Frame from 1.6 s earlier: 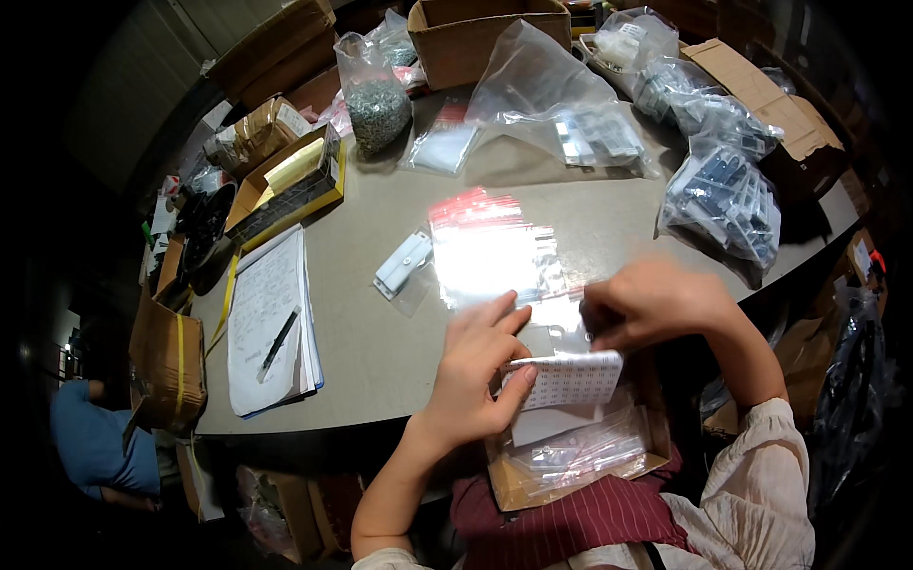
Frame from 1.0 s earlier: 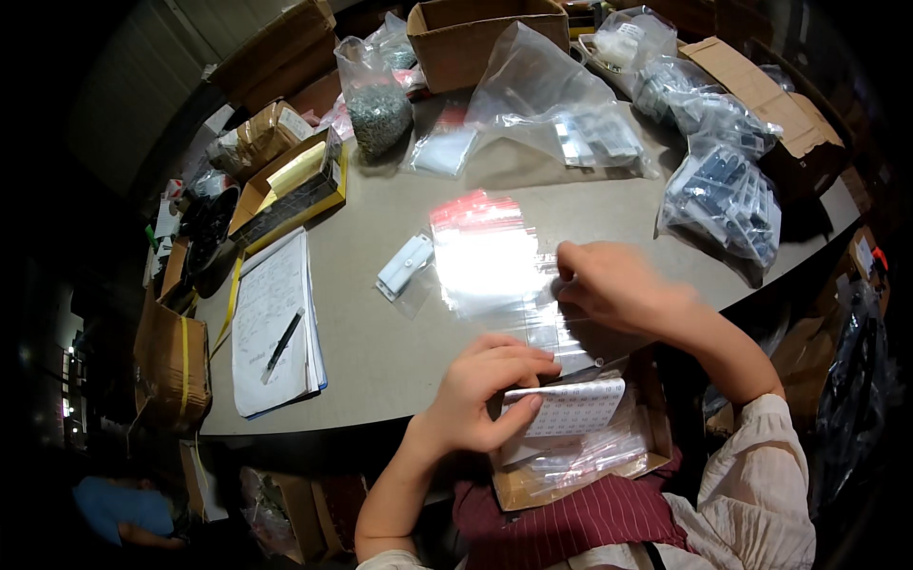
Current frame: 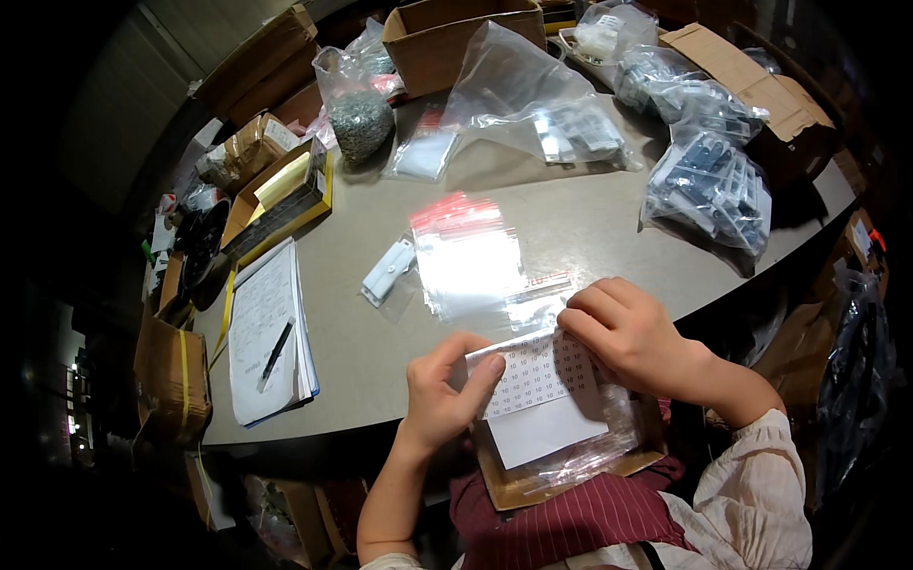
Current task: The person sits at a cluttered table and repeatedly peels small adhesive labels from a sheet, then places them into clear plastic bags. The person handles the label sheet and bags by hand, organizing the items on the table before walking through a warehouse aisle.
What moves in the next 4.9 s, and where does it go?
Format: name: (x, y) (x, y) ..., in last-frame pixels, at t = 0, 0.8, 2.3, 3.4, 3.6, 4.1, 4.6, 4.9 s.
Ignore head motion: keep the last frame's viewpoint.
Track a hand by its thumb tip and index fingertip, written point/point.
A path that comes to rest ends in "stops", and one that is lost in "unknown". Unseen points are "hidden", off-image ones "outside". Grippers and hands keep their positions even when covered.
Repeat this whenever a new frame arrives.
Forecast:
white sheet of number labels: (536, 388) (538, 380) (516, 390) (557, 399) (547, 405) (524, 398) (525, 383) (522, 389)
small clear zip bag: hidden hidden (473, 263) (512, 283) (553, 297) hidden hidden hidden
left hand: (495, 361)/(490, 360) (496, 355)/(494, 341) (478, 366)/(486, 356) (524, 389)/(517, 383) (504, 401)/(501, 396) (482, 386)/(493, 373) (499, 352)/(491, 353) (496, 352)/(490, 351)
right hand: (587, 342)/(574, 322) (577, 322)/(562, 294) (577, 354)/(567, 326) (541, 289)/(545, 267) (560, 291)/(561, 247) (603, 372)/(579, 338) (563, 351)/(544, 318) (554, 345)/(543, 327)

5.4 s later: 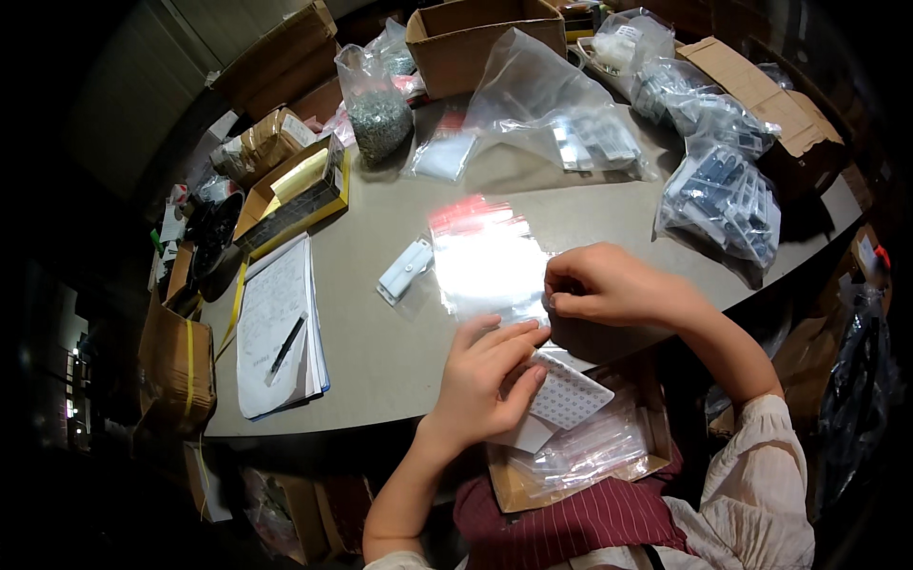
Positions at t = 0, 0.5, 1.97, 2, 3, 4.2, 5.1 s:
white sheet of number labels: (559, 396) (545, 406) (541, 392) (541, 392) (544, 422) (547, 401) (533, 384)
small clear zip bag: (528, 292) (569, 358) hidden hidden hidden hidden hidden
small clear zip bag: hidden hidden (547, 282) (547, 282) (547, 308) (601, 380) hidden
left hand: (537, 371)/(544, 335) (526, 374)/(517, 365) (528, 366)/(529, 345) (529, 365)/(530, 345) (543, 372)/(544, 358) (503, 360)/(517, 351) (500, 341)/(497, 332)
right hand: (560, 302)/(559, 287) (604, 383)/(599, 330) (563, 368)/(557, 345) (565, 369)/(558, 345) (561, 302)/(568, 285) (610, 388)/(595, 351) (577, 346)/(560, 331)

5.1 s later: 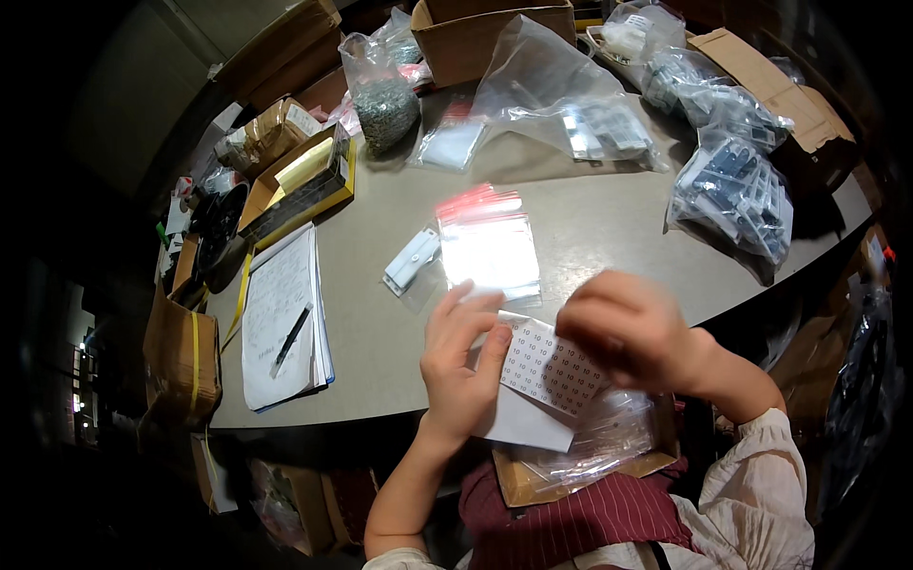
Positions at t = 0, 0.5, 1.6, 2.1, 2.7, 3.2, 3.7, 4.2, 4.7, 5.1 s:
white sheet of number labels: (539, 378) (561, 416) (548, 431) (535, 371) (555, 381) (549, 385) (547, 376) (579, 406) (571, 396) (562, 411)
small clear zip bag: (495, 256) (548, 307) (574, 316) hidden hidden hidden hidden hidden hidden hidden
small clear zip bag: hidden hidden hidden (497, 256) (497, 256) (497, 256) (497, 256) (562, 276) (582, 293) (576, 310)
left hand: (506, 333)/(503, 324) (557, 384)/(558, 376) (539, 393)/(553, 377) (486, 333)/(496, 335) (531, 354)/(521, 346) (524, 348)/(523, 341) (522, 344)/(519, 337) (553, 363)/(546, 348) (545, 393)/(542, 379) (546, 396)/(534, 386)
right hand: (584, 340)/(568, 324) (560, 304)/(566, 290) (573, 303)/(583, 267) (615, 383)/(589, 325) (586, 343)/(577, 313) (590, 341)/(586, 332) (598, 340)/(590, 323) (613, 291)/(610, 280) (591, 292)/(601, 254) (606, 334)/(605, 302)

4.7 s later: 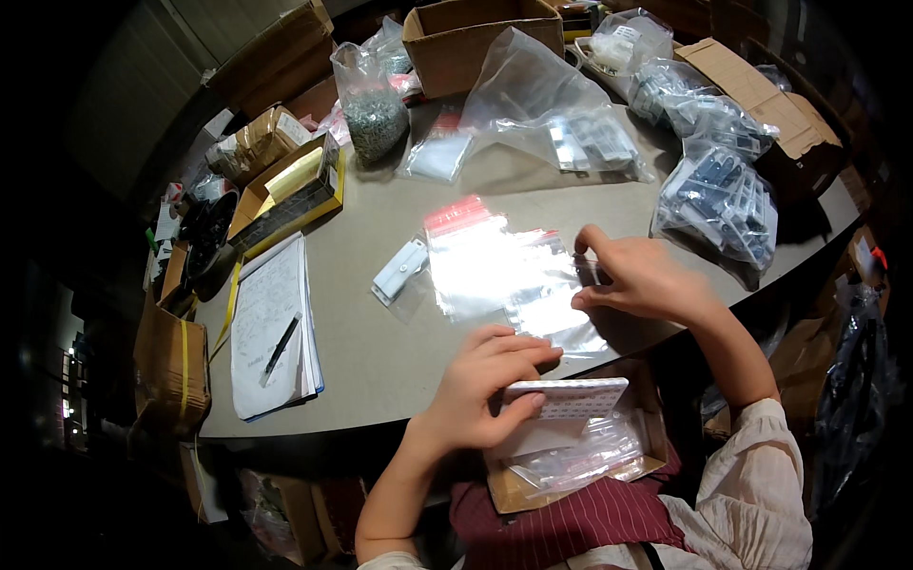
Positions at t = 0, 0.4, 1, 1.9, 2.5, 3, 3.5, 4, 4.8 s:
white sheet of number labels: (559, 403) (551, 418) (549, 415) (536, 417) (527, 409) (546, 402) (537, 408) (541, 415) (520, 412)
small clear zip bag: (569, 302) (563, 319) (580, 347) hidden hidden hidden hidden hidden hidden
small clear zip bag: hidden hidden (553, 301) (563, 326) (555, 309) (551, 313) (561, 351) hidden hidden
small clear zip bag: hidden hidden hidden (547, 281) (547, 281) (547, 281) (547, 281) (559, 313) (556, 299)
left hand: (534, 401)/(530, 387) (535, 404)/(523, 394) (531, 398)/(519, 389) (511, 409)/(512, 399) (511, 386)/(521, 366) (529, 386)/(521, 382) (520, 386)/(512, 378) (521, 401)/(533, 385) (513, 383)/(520, 363)
right hand: (578, 301)/(588, 264) (593, 342)/(592, 311) (602, 363)/(606, 321) (610, 371)/(611, 333) (566, 378)/(552, 357) (581, 320)/(574, 302) (596, 368)/(591, 324) (570, 320)/(576, 287) (553, 385)/(540, 361)

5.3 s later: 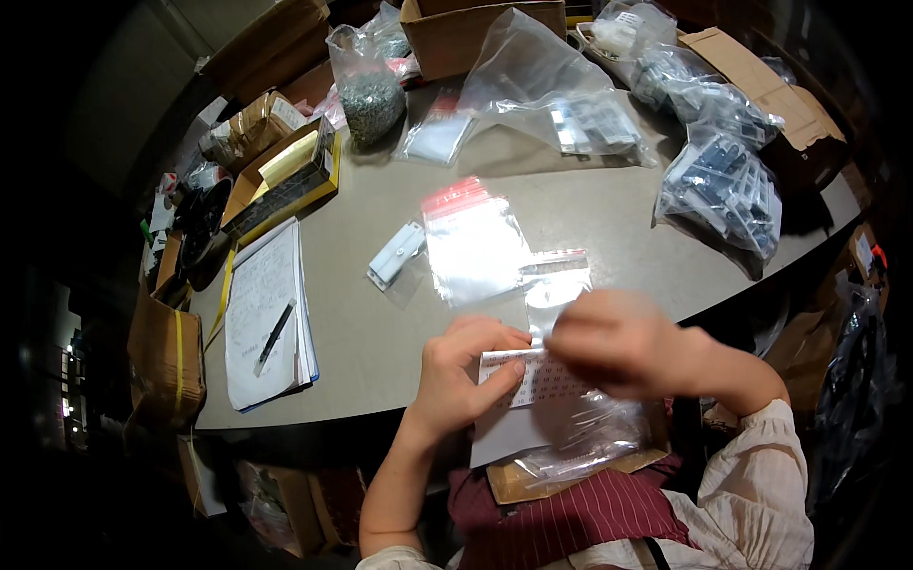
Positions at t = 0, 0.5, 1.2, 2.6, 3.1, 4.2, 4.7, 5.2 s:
white sheet of number labels: (525, 396) (529, 386) (544, 416) (534, 383) (535, 403) (563, 405) (560, 392) (551, 410)
small clear zip bag: (556, 285) (553, 292) (560, 309) hidden hidden hidden hidden hidden
small clear zip bag: hidden hidden hidden (475, 247) (475, 247) (568, 296) (582, 331) hidden
small clear zip bag: hidden hidden hidden hidden hidden (542, 259) (542, 259) (555, 310)
left hand: (517, 369)/(522, 350) (502, 355)/(497, 346) (522, 405)/(524, 393) (519, 352)/(511, 349) (494, 323)/(501, 328) (549, 378)/(542, 371) (533, 367)/(521, 359) (527, 379)/(515, 377)
right hand: (576, 363)/(564, 348) (579, 304)/(590, 264) (563, 297)/(560, 264) (542, 346)/(540, 325) (573, 367)/(549, 362) (589, 297)/(587, 293) (600, 340)/(618, 306) (585, 297)/(579, 277)

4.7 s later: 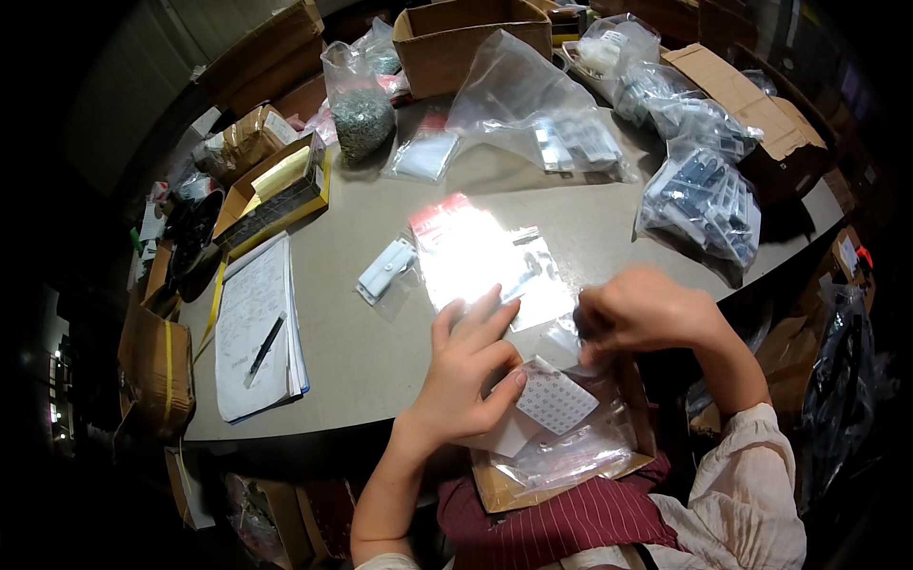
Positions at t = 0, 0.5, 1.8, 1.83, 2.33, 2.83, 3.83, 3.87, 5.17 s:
white sheet of number labels: (546, 400) (537, 418) (528, 427) (530, 427) (530, 418) (525, 419) (525, 370) (524, 373) (522, 388)
small clear zip bag: (531, 278) (540, 321) hidden hidden hidden hidden hidden hidden hidden
left hand: (519, 377)/(508, 370) (514, 389)/(503, 386) (510, 402)/(503, 401) (510, 401)/(504, 401) (513, 397)/(504, 397) (477, 395)/(485, 390) (501, 375)/(484, 350) (505, 375)/(487, 345) (492, 353)/(491, 346)
right hand: (585, 351)/(602, 318) (569, 309)/(563, 290) (578, 361)/(567, 341) (575, 372)/(567, 354) (562, 356)/(561, 346) (555, 327)/(561, 281) (560, 361)/(539, 303) (560, 360)/(539, 304) (569, 347)/(547, 328)

